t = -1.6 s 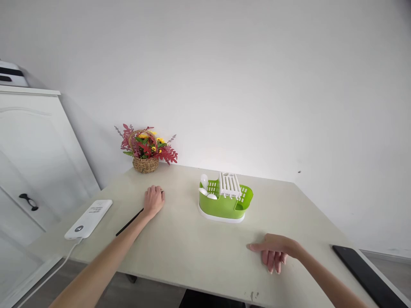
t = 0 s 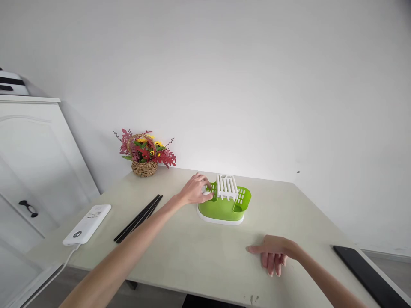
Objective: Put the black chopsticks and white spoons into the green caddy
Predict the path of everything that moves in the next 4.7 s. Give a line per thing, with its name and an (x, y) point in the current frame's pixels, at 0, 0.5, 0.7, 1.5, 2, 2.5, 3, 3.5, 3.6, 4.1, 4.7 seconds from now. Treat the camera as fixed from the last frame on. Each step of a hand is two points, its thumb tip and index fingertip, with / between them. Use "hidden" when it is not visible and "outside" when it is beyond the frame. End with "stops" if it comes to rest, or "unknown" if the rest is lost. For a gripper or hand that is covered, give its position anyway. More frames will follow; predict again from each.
bunch of white spoons: (207, 192) (208, 192) (208, 186) (211, 188) (212, 191) (209, 188) (206, 186) (205, 178) (205, 176) (196, 168) (169, 190)
left hand: (213, 195)/(211, 191) (215, 194)/(209, 196) (213, 185)/(208, 191) (216, 189)/(211, 195) (213, 193)/(209, 195) (215, 181)/(210, 186) (208, 169)/(205, 174) (200, 162)/(197, 168) (200, 162)/(197, 168) (186, 162)/(185, 167) (167, 181)/(164, 185)

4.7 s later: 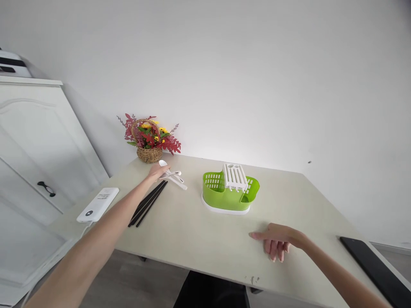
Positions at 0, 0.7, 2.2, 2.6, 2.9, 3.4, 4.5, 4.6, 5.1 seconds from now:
green utensil caddy: (230, 192) (230, 192) (230, 192) (230, 192) (230, 192) (230, 192) (191, 170) (188, 169) (182, 168)
bunch of white spoons: (172, 175) (171, 196) (173, 207) stops
left hand: (170, 167)/(167, 171) (180, 187)/(175, 186) (188, 199)/(186, 194) (189, 201)/(188, 194) (188, 195)/(187, 191) (206, 166)/(207, 163) (191, 160)/(193, 151) (187, 159)/(189, 151) (195, 177)/(194, 169)
right hand: (251, 235)/(270, 256) (251, 235)/(270, 257) (254, 238)/(278, 264) (253, 238)/(278, 263) (254, 237)/(276, 262) (254, 239)/(274, 261) (254, 236)/(272, 259) stops

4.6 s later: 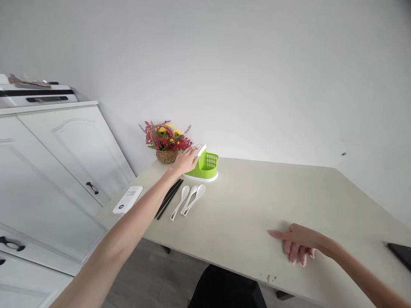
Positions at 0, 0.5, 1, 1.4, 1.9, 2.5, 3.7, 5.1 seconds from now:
bunch of black chopsticks: (170, 198) (170, 198) (170, 198) (170, 198) (170, 198) (168, 196) (164, 186) (219, 207)
left hand: (199, 157)/(200, 149) (205, 173)/(205, 165) (211, 223)/(200, 237) (194, 228)/(186, 245) (161, 219)/(159, 222) (164, 206)/(163, 200) (161, 198)/(159, 201) (206, 239)/(216, 213)
right hand: (270, 233)/(290, 257) (270, 232)/(289, 256) (287, 231)/(293, 252) (290, 233)/(293, 250) (288, 234)/(293, 253) (288, 233)/(291, 250) (289, 233)/(292, 252) (291, 232)/(292, 249)

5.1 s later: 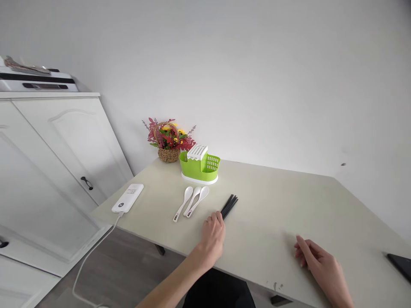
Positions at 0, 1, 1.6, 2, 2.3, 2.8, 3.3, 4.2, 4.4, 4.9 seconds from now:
bunch of white spoons: (191, 201) (191, 201) (194, 199) (195, 196) (197, 195) (206, 193) (258, 216) (257, 217) (257, 218) (261, 222)
bunch of black chopsticks: (225, 210) (225, 222) stops
left hand: (210, 243)/(220, 216) (213, 212)/(203, 194) (194, 208)/(184, 198) (191, 204)/(189, 198) (189, 205)/(192, 201) (195, 211)/(201, 205) (244, 234)/(249, 227) (247, 232)/(251, 216) (250, 241)/(258, 221) (261, 242)/(260, 221)

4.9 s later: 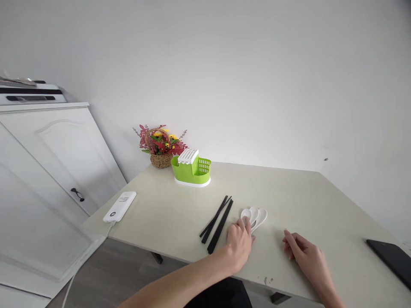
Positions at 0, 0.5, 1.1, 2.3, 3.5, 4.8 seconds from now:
green utensil caddy: (191, 169) (191, 169) (200, 170) (245, 181) stops
bunch of white spoons: (252, 221) (246, 228) stops
pair of black chopsticks: hidden hidden hidden (214, 217) (213, 216) (211, 209)
left hand: (252, 240)/(251, 220) (208, 173)/(202, 164) (202, 171)/(200, 158) (219, 199)/(219, 199) (204, 226)/(204, 227) (198, 219)/(199, 222)

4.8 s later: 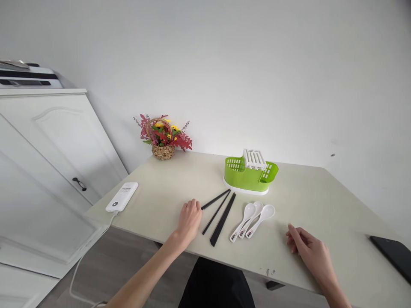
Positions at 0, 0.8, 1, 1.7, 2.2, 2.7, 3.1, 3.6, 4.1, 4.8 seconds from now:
pair of black chopsticks: (213, 201) (206, 189) (200, 186) (202, 190) (203, 193) (205, 196) (206, 194) (207, 195) (204, 196) (204, 196)
left hand: (200, 211)/(201, 213) (197, 203)/(196, 209) (199, 199)/(201, 206) (204, 206)/(206, 207) (206, 209)/(208, 209) (206, 210)/(207, 208) (206, 211)/(209, 208) (207, 212)/(210, 210) stops
right hand: (288, 227)/(289, 243) (287, 227)/(288, 244) (287, 228)/(288, 243) (270, 211)/(271, 225) (201, 183)/(203, 186) (199, 188)/(203, 187) (203, 180)/(207, 189) (203, 182)/(208, 190) (199, 184)/(207, 193) (201, 181)/(210, 192)

